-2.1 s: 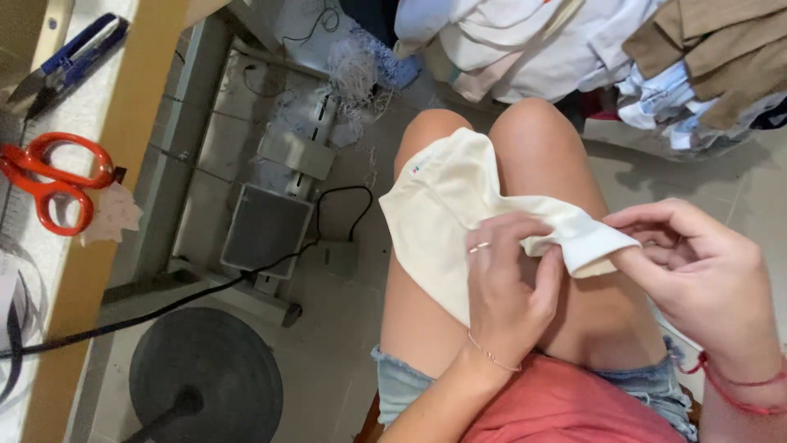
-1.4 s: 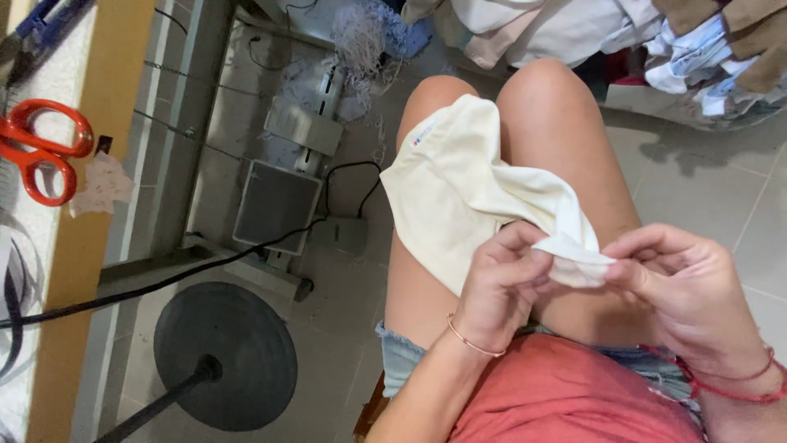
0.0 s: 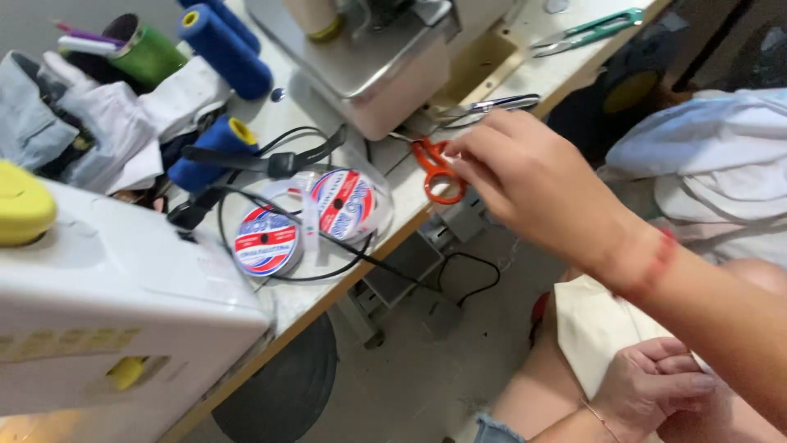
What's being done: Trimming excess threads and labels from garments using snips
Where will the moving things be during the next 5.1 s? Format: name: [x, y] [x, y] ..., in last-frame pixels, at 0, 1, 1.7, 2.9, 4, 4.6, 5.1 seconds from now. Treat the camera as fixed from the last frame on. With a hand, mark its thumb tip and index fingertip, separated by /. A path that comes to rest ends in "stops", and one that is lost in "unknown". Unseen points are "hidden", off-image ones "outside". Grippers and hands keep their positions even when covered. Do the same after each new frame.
cream baby pants: [609, 326] [619, 313] [632, 320] [642, 317] [647, 316] stops
red-handled scissors: [424, 150] outside outside outside outside outside outside
left hand: [708, 384]/[705, 357] [776, 401]/[770, 355] [786, 396]/[769, 348] outside/[784, 358] outside/[777, 355] outside/[771, 351] outside/[773, 349]
right hand: [454, 161]/[459, 156] outside outside outside outside outside outside

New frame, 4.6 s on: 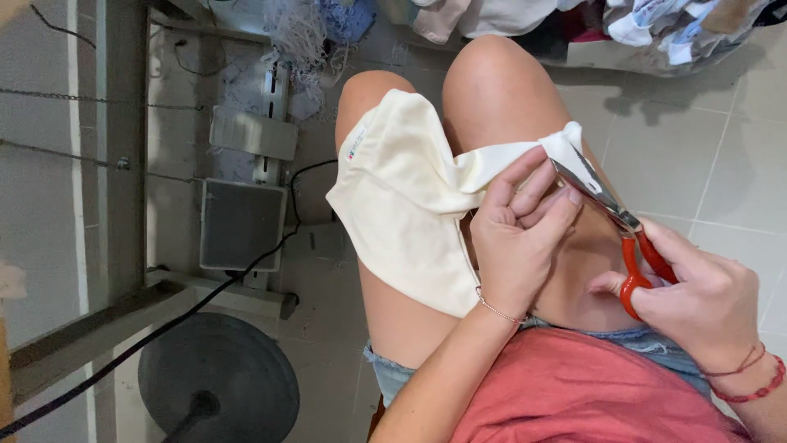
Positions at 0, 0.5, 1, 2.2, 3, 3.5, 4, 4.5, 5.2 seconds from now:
red-handled scissors: [630, 224] [630, 223] [628, 216] [692, 146] [675, 172] [651, 250] [646, 234] [630, 217] [632, 221]
left hand: [573, 197]/[545, 155] [573, 193]/[546, 151] [580, 196]/[550, 154] [572, 233]/[567, 241] [523, 213]/[550, 170] [457, 185]/[527, 143] [465, 187]/[529, 147] [478, 182]/[537, 155] [475, 189]/[551, 152]
right hand: [598, 274]/[634, 232] [600, 264]/[641, 250] [606, 260]/[637, 240] [597, 195]/[645, 175] [615, 223]/[645, 182] [661, 291]/[671, 264] [623, 261]/[659, 243] [607, 253]/[650, 245] [606, 262]/[638, 219]

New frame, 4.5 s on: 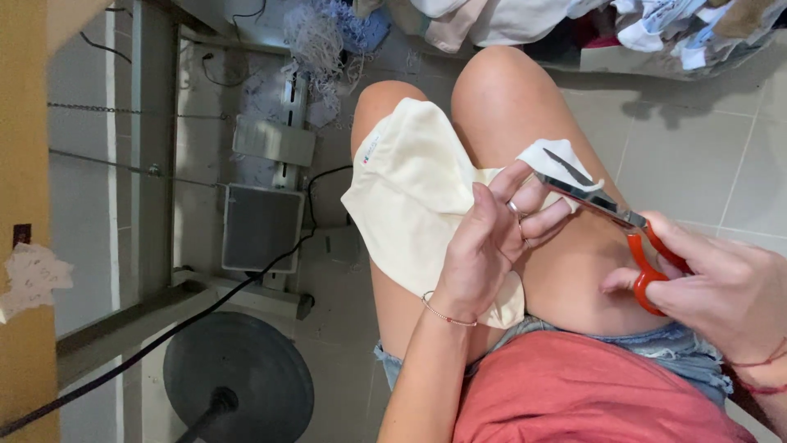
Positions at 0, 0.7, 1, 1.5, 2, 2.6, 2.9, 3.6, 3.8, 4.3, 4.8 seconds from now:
red-handled scissors: [633, 221] [635, 225] [631, 219] [635, 219] [635, 229] [647, 240] [639, 236] [633, 232] [639, 231] [625, 222] [633, 230]
left hand: [479, 187]/[538, 161] [474, 193]/[550, 159] [482, 194]/[566, 159] [499, 201]/[558, 162] [527, 193]/[554, 174] [579, 220]/[543, 175] [581, 222]/[545, 169] [574, 205]/[542, 163] [581, 213]/[544, 168] [583, 214]/[547, 166] [583, 218]/[529, 163]
right hand: [610, 256]/[653, 249] [610, 265]/[642, 223] [608, 255]/[631, 221] [608, 255]/[653, 249] [630, 259]/[641, 238] [620, 273]/[652, 238] [604, 278]/[647, 222] [612, 268]/[639, 234] [613, 263]/[644, 225] [593, 274]/[637, 220] [608, 261]/[635, 233]

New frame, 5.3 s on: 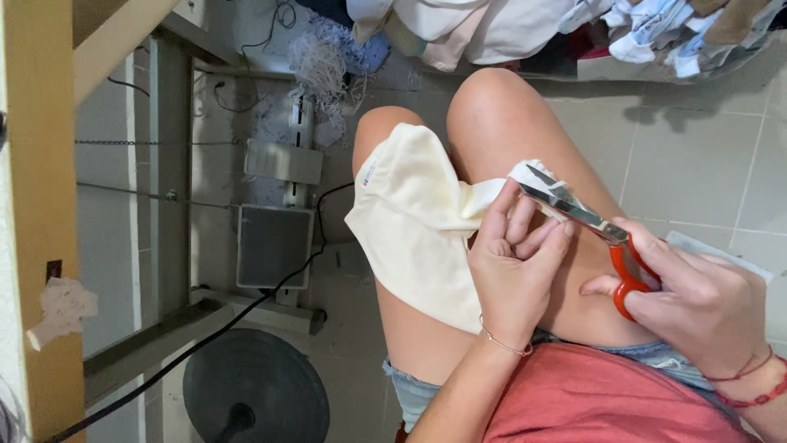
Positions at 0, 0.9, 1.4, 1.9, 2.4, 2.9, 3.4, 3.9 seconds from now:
cream baby pants: [433, 219] [438, 223] [449, 234] [443, 243] [442, 241] [442, 239] [447, 238] [456, 228]
red-handled scissors: [615, 235] [746, 189] [592, 275] [597, 269] [590, 280] [578, 307] [594, 256] [687, 237]
left hand: [568, 229]/[519, 179] [511, 246]/[508, 224] [533, 336]/[517, 327] [548, 356]/[527, 344] [579, 391]/[528, 374] [526, 348]/[519, 340] [494, 323]/[502, 342] [567, 298]/[559, 243]
right hand: [597, 272]/[625, 226] [704, 226]/[707, 202] [572, 324]/[578, 303] [569, 321]/[575, 291] [555, 344]/[571, 309] [536, 359]/[572, 313] [551, 327]/[569, 287] [649, 291]/[654, 249]

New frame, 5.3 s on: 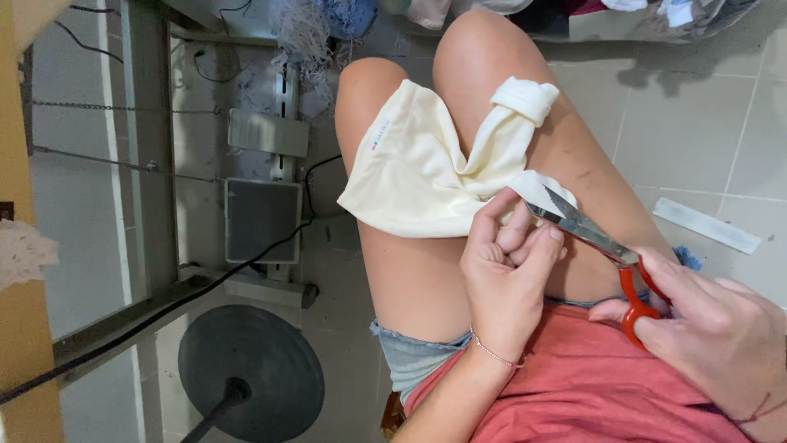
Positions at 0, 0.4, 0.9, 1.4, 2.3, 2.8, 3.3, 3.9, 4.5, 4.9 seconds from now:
red-handled scissors: [625, 256] [619, 256] [615, 256] [596, 240] [611, 249] [614, 244] [615, 249] [616, 248] [619, 245] [611, 236]
left hand: [552, 233]/[521, 195] [528, 219]/[504, 185] [532, 226]/[500, 189] [534, 223]/[499, 184] [527, 208]/[489, 182] [557, 216]/[497, 168] [542, 210]/[494, 164] [547, 218]/[472, 161] [537, 208]/[474, 158] [543, 215]/[480, 157]
right hand: [604, 294]/[631, 263] [610, 295]/[625, 260] [596, 290]/[632, 267] [581, 290]/[614, 250] [595, 280]/[626, 274] [608, 281]/[627, 255] [607, 281]/[636, 265] [588, 292]/[630, 255] [605, 276]/[638, 263] [592, 269]/[628, 247]

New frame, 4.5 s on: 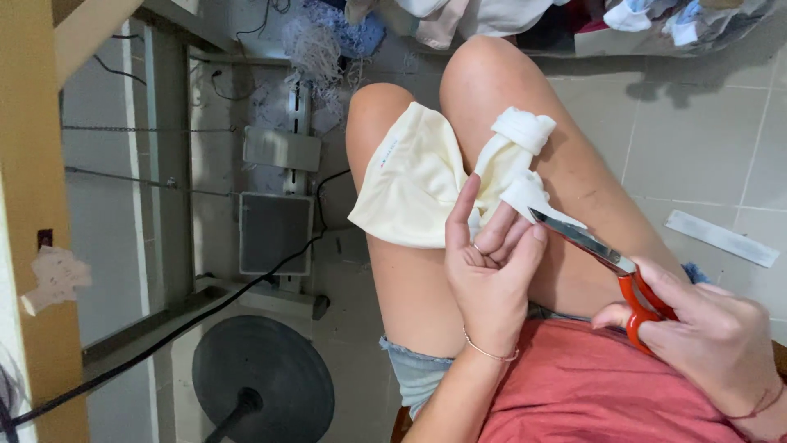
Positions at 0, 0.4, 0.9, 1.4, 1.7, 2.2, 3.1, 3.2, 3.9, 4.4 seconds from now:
red-handled scissors: [623, 265] [615, 256] [619, 256] [617, 253] [621, 258] [621, 263] [609, 245] [611, 248] [597, 234] [600, 227]
left hand: [538, 231]/[478, 182] [544, 239]/[483, 181] [542, 237]/[474, 183] [553, 234]/[467, 181] [543, 233]/[475, 187] [543, 238]/[450, 188] [539, 228]/[449, 180] [527, 222]/[450, 180] [535, 224]/[459, 177] [541, 227]/[472, 177]
right hand: [611, 294]/[643, 283] [597, 288]/[631, 267] [601, 281]/[645, 288] [595, 286]/[642, 284] [596, 293]/[644, 276] [592, 301]/[640, 276] [588, 280]/[650, 300] [581, 283]/[654, 306] [577, 267]/[625, 274] [581, 267]/[619, 244]

